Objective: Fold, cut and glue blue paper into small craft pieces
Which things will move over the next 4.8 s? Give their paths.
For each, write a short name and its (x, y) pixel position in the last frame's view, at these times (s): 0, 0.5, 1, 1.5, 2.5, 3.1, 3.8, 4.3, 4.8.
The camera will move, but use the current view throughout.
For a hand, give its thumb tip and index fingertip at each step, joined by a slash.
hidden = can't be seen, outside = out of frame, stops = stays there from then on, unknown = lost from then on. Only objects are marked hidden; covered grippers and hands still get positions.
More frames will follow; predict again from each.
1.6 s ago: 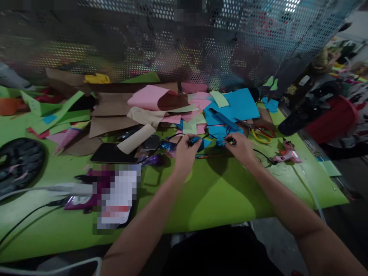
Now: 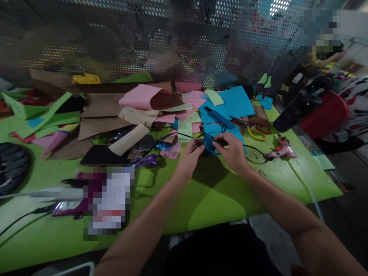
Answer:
folded blue paper cone: (209, 144) (211, 145) (208, 149) (210, 152) (216, 153) (218, 153) (217, 153) (215, 149) (218, 143)
left hand: (206, 146)/(205, 144) (209, 148)/(208, 145) (210, 147)/(209, 147) (208, 146)/(207, 142) (208, 148)/(206, 153) (211, 149)/(208, 159) (208, 150)/(208, 157) (216, 152)/(216, 157) (212, 152)/(212, 158)
right hand: (214, 142)/(213, 143) (216, 142)/(216, 143) (213, 145)/(213, 141) (212, 146)/(212, 146) (214, 147)/(215, 145) (212, 146)/(217, 146) (214, 145)/(214, 145) (213, 157)/(220, 154) (217, 146)/(224, 147)

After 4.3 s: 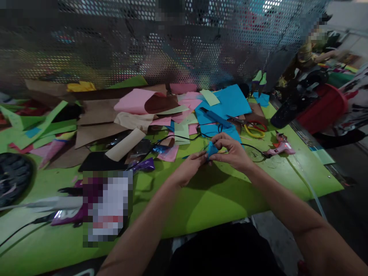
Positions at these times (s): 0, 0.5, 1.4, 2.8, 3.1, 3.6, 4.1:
left hand: (213, 153)/(213, 157) (209, 153)/(209, 159) (210, 151)/(206, 160) (209, 156)/(210, 162) stops
right hand: (208, 158)/(216, 155) (213, 147)/(220, 148) (214, 143)/(222, 146) (214, 143)/(220, 145) (215, 144)/(220, 145) stops

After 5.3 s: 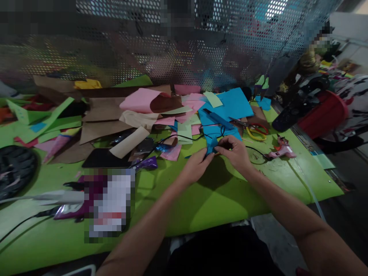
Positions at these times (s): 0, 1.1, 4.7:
folded blue paper cone: (211, 146) (207, 151) (204, 150)
left hand: (213, 153)/(215, 156) (206, 144)/(207, 146) (202, 140)/(202, 144)
right hand: (215, 148)/(220, 147) (219, 150)/(211, 146) unknown

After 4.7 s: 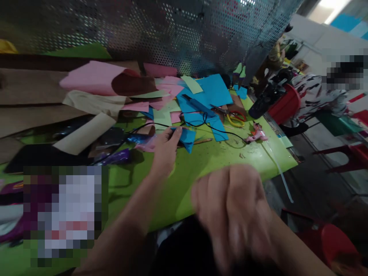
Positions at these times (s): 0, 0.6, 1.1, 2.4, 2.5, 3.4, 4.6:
folded blue paper cone: (187, 139) (174, 134) (168, 140) (195, 147) (193, 146) (191, 142) (188, 135)
pink hot glue gun: (256, 136) (256, 136) (256, 136) (256, 136) (256, 136) (256, 136) (266, 130)
left hand: (185, 127)/(184, 132) (170, 120)/(169, 128) (155, 126)/(160, 131) unknown

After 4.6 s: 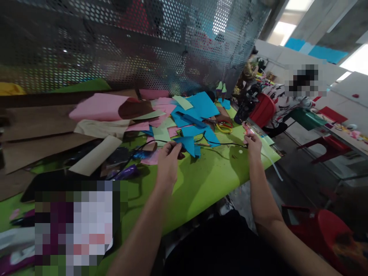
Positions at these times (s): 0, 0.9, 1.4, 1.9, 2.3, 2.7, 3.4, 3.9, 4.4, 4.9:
folded blue paper cone: (187, 144) (181, 147) (182, 150) stops
pink hot glue gun: (249, 132) (214, 124) (204, 136) (201, 137) stops
left hand: (183, 144)/(180, 148) (175, 145)/(172, 152) (176, 149)/(174, 154) (176, 150)/(176, 154) (177, 150)/(175, 155) (176, 151)/(174, 155) (177, 151)/(175, 156) (177, 151)/(175, 155) (176, 150)/(173, 155) (175, 150)/(171, 155)
right hand: (245, 135)/(247, 137) (215, 131)/(212, 129) (204, 143)/(202, 141) (201, 144)/(201, 142) stops

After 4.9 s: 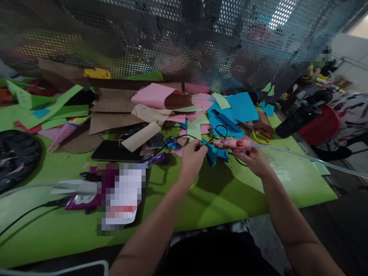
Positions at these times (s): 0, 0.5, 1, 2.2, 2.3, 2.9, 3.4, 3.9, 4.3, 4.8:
folded blue paper cone: (210, 152) (211, 152) (209, 149) (209, 149) (210, 149) (210, 149) (204, 145) stops
left hand: (205, 149)/(200, 153) (206, 149)/(201, 153) (203, 146)/(199, 151) (204, 144)/(200, 151) (204, 144)/(200, 151) (204, 144)/(201, 150) (199, 141)/(196, 147) stops

